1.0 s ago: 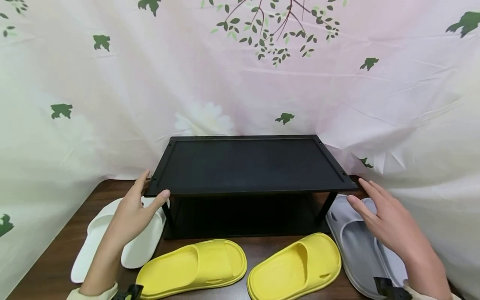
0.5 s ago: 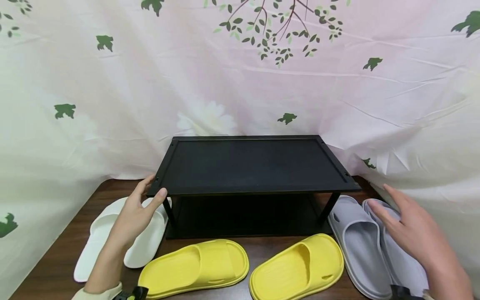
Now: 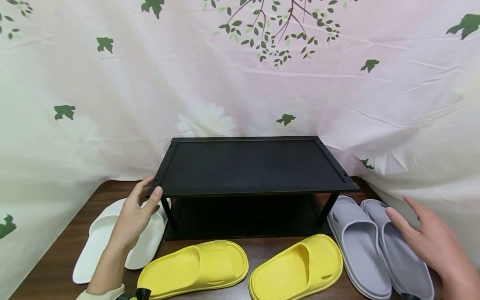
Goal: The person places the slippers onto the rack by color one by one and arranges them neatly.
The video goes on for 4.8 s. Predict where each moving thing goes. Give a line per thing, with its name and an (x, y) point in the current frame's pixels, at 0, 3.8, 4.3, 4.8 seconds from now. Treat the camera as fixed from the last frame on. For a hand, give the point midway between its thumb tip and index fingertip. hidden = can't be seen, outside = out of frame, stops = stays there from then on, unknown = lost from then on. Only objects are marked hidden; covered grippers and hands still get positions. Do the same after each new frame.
gray slipper: (397, 250) hidden hidden (395, 218)

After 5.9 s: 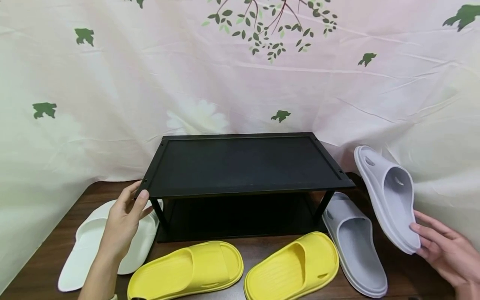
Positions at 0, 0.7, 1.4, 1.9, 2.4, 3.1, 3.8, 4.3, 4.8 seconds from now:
gray slipper: (388, 199) (385, 191) (371, 179) (359, 170) (346, 162) (327, 156) (315, 160) (313, 163) (313, 164)
right hand: (423, 222) (422, 214) (408, 200) (396, 188) (382, 178) (359, 167) (347, 169) (342, 170) (342, 171)

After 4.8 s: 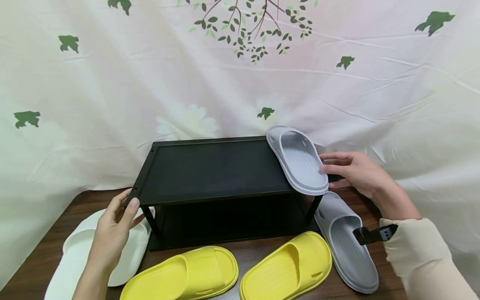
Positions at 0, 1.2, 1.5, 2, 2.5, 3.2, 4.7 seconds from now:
right hand: (323, 164) (355, 173) (370, 185) (371, 202) (379, 215) (378, 225) (371, 249)

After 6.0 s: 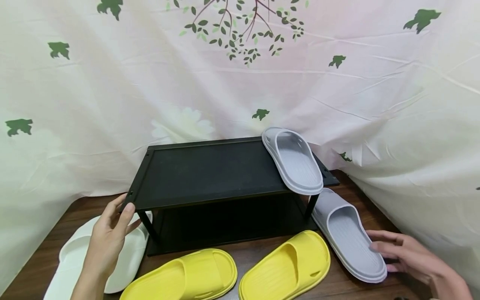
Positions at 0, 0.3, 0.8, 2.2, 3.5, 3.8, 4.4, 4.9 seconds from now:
gray slipper: (349, 235) (348, 227) (352, 218) (362, 189) (345, 161) (332, 156) (311, 153) (293, 148)
right hand: (377, 242) (378, 237) (384, 229) (399, 204) (381, 174) (368, 169) (342, 164) (323, 158)

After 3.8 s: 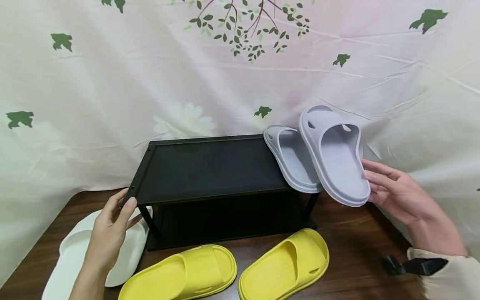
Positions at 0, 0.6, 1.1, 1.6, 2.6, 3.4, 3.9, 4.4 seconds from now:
gray slipper: (335, 155) (314, 152) (296, 146) (285, 147) (260, 153) (260, 153) (256, 155) (252, 157)
right hand: (370, 169) (345, 164) (326, 157) (315, 154) (294, 148) (277, 148) (276, 153) (272, 157)

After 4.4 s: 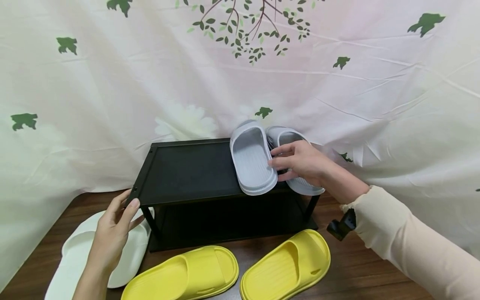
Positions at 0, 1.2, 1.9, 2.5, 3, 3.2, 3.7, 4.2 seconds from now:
right hand: (272, 158) (267, 164) (283, 161) (304, 204) (314, 213) (318, 214) (328, 216) (327, 228)

